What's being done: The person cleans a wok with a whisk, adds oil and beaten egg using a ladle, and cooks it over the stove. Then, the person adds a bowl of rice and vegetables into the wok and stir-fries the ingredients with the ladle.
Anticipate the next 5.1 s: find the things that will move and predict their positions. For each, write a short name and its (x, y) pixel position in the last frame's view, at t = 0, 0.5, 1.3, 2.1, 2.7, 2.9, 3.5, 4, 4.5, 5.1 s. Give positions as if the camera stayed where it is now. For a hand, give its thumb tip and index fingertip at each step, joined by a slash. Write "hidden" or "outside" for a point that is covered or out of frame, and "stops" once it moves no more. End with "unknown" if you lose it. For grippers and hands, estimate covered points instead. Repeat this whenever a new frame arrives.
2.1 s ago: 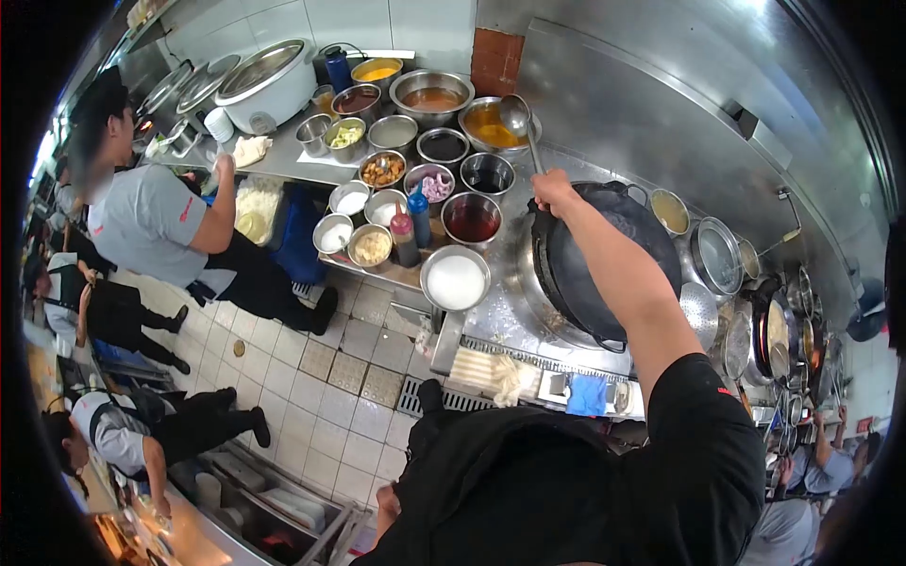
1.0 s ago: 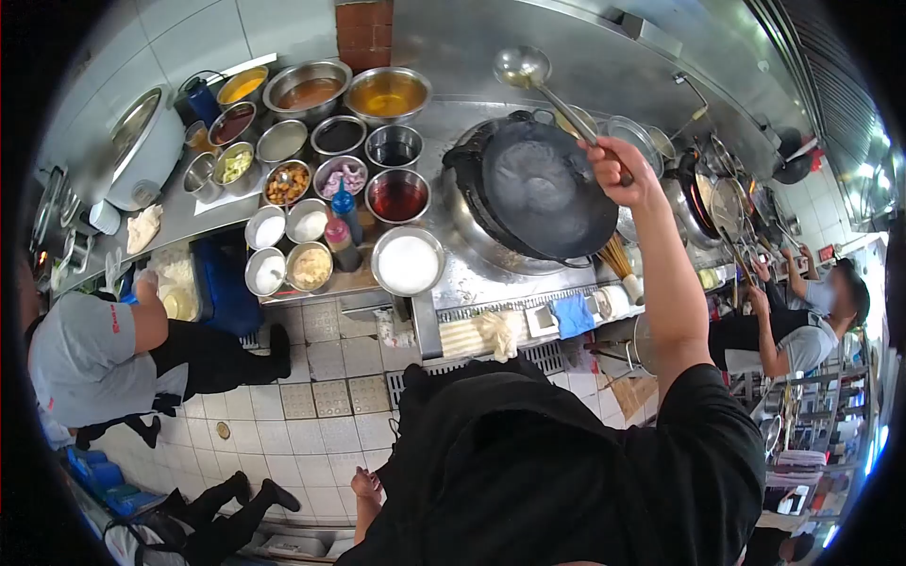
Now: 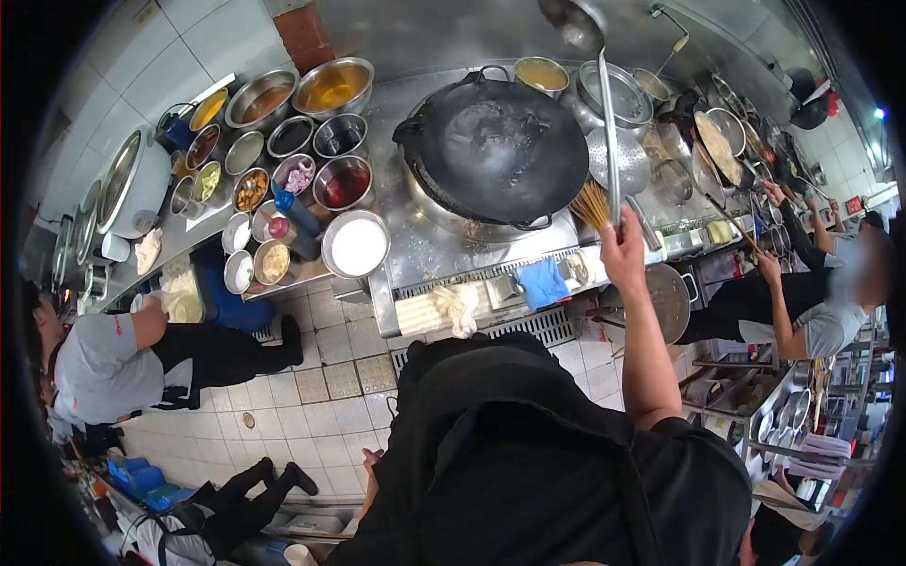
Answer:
long-handled metal ladle: (606, 99) (573, 160) (610, 132) (602, 104) (542, 200) (549, 213) (580, 188) (553, 161) (532, 114) (187, 102)
left hand: (361, 441)/(381, 447) (353, 425)/(374, 426) (370, 433)/(392, 432) (350, 432)/(369, 435) (286, 443)/(304, 447) (291, 424)/(309, 428) (345, 422)/(362, 426) (366, 436)/(386, 438) (341, 430)/(359, 430) (286, 419)/(307, 421)
right hand: (605, 227)/(614, 210) (606, 260)/(615, 243) (618, 245)/(616, 236) (602, 231)/(607, 220) (534, 281)/(532, 283) (541, 290)/(541, 291) (595, 273)/(595, 266) (577, 244)/(575, 240) (562, 189)/(545, 182) (207, 113)/(209, 117)

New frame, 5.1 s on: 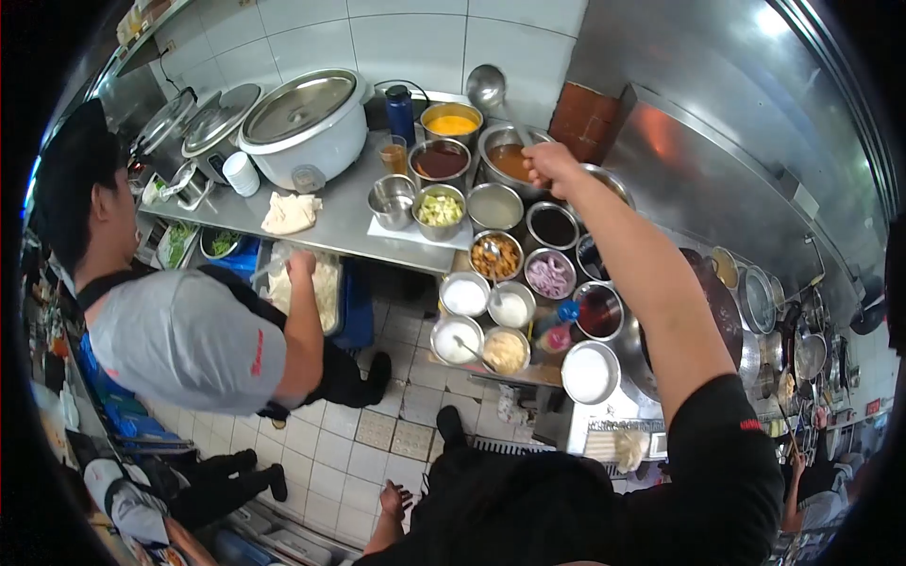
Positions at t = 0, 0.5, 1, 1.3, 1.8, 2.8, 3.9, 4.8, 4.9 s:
long-handled metal ladle: (510, 117) (457, 128) (458, 118) (463, 110) (468, 107) (470, 104) (754, 237) (765, 362) (764, 363)
left hand: (387, 479)/(404, 485) (380, 502)/(393, 509) (369, 489)/(390, 496) (376, 486)/(390, 494) (368, 481)/(389, 489) (367, 479)/(390, 487) (397, 467)/(412, 477) (479, 475)/(481, 486) (489, 473)/(492, 482)
right hand: (528, 152)/(529, 160) (473, 150)/(473, 153) (480, 125)/(484, 128) (488, 111)/(490, 116) (492, 102)/(495, 105) (494, 99)/(497, 105) (783, 258)/(781, 270) (755, 434)/(764, 416) (754, 438)/(764, 419)

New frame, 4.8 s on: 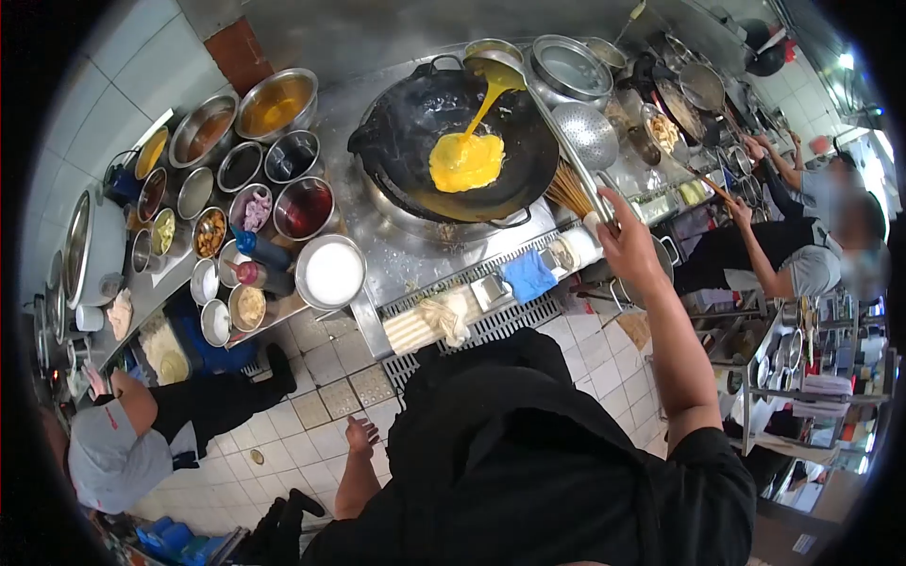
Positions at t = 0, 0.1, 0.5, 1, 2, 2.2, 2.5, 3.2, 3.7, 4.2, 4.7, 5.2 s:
long-handled metal ladle: (546, 125) (546, 126) (545, 167) (542, 176) (556, 158) (554, 156) (553, 158) (549, 159) (545, 159) stops
left hand: (349, 413)/(369, 419) (353, 406)/(373, 411) (406, 419)/(417, 419) (569, 229)/(567, 238) (588, 214)/(577, 216) (588, 214)/(577, 218) (586, 217)/(577, 221) (582, 213)/(571, 219) (578, 213)/(567, 219) stops
right hand: (602, 229)/(604, 196) (605, 235)/(605, 200) (612, 233)/(602, 207) (586, 254)/(575, 237) (557, 284)/(547, 279) (545, 282)/(543, 284) (542, 282)/(542, 285) (542, 284)/(541, 286) (541, 283)/(541, 285) (552, 283)/(546, 282) (539, 285)/(536, 288) (534, 287)/(533, 290)

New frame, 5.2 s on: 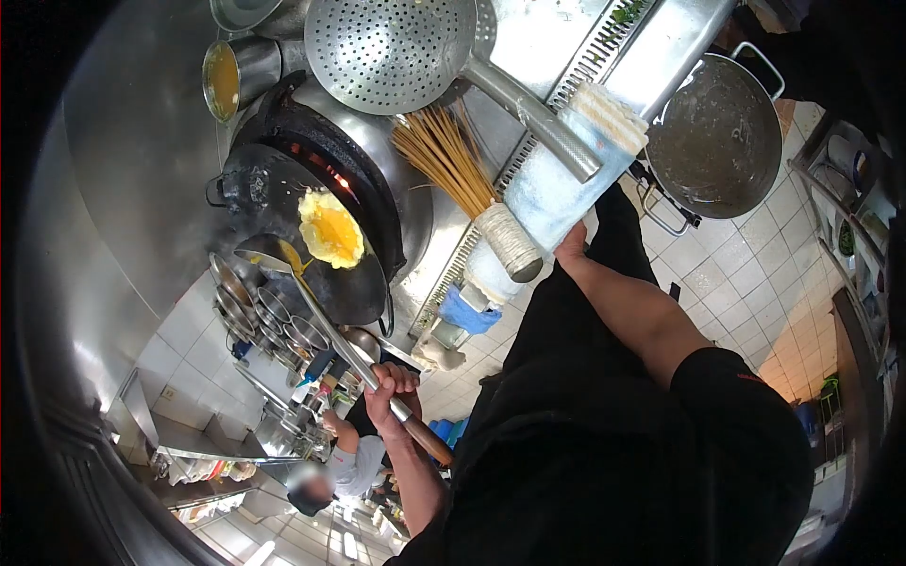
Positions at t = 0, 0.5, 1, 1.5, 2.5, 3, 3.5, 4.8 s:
long-handled metal ladle: (324, 320) (323, 320) (325, 322) (318, 322) (303, 320) (323, 303) (318, 321) (355, 357)
right hand: (546, 215)/(553, 207) (546, 214)/(553, 207) (547, 215)/(552, 207) (544, 216)/(554, 204) (406, 384)/(400, 358) (422, 340)/(402, 310) (401, 352)/(398, 327) (462, 416)/(437, 379)

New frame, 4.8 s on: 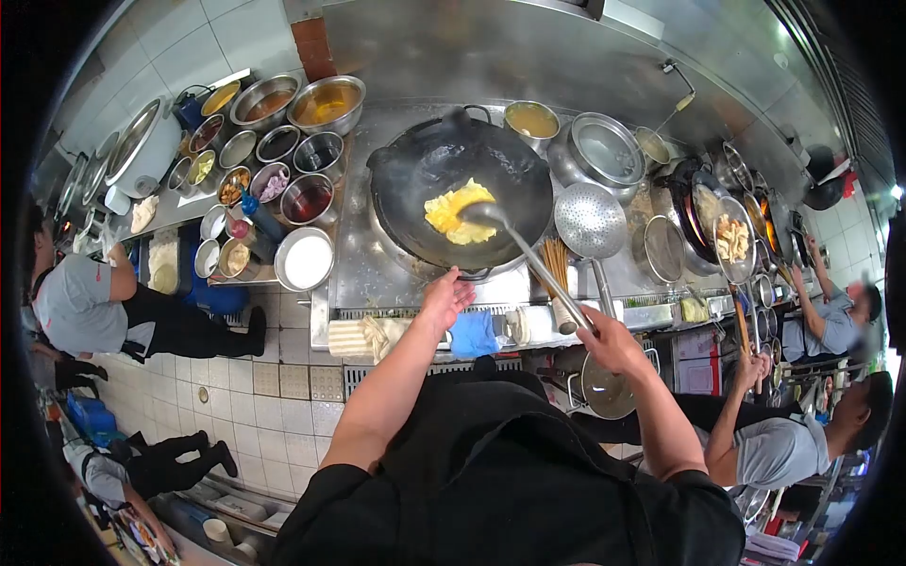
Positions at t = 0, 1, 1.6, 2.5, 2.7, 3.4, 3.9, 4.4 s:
long-handled metal ladle: (528, 255) (524, 262) (501, 259) (490, 248) (510, 260) (493, 228) (505, 211) (500, 214)
black wok: (463, 194) (463, 239) (467, 199) (473, 195) (469, 191) stops
left hand: (458, 269)/(464, 277) (444, 324)/(452, 323) (455, 271)/(466, 271) (473, 274)/(473, 265) (471, 273)/(469, 271) (454, 278)/(455, 269) stops
right hand: (580, 328)/(581, 304) (567, 351)/(571, 315) (541, 325)/(541, 296) (505, 311)/(503, 286) (520, 320)/(516, 294) (492, 286)/(491, 264) (504, 276)/(507, 257) (528, 285)/(530, 266)

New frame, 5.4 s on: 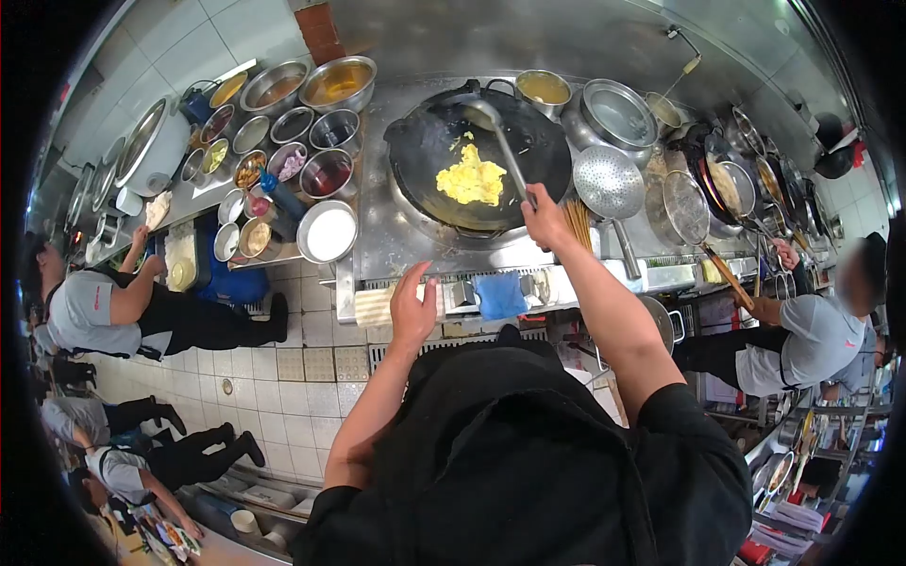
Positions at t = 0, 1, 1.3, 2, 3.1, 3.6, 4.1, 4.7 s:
long-handled metal ladle: (504, 147) (520, 219) (547, 199) (535, 189) hidden hidden hidden hidden
steel bowl of rice and vegetables: outside outside outside outside outside outside outside (368, 421)
left hand: (433, 282)/(429, 265) (382, 342)/(383, 335) (400, 341)/(401, 336) (385, 413)/(387, 406) (427, 472)/(433, 473) outside outside (383, 479)/(387, 473)
right hand: (529, 208)/(534, 195) (575, 289)/(575, 266) (579, 261)/(581, 242) (577, 245)/(572, 230) (614, 259)/(615, 254) (514, 255)/(519, 239) (489, 300)/(493, 272) (414, 441)/(399, 423)

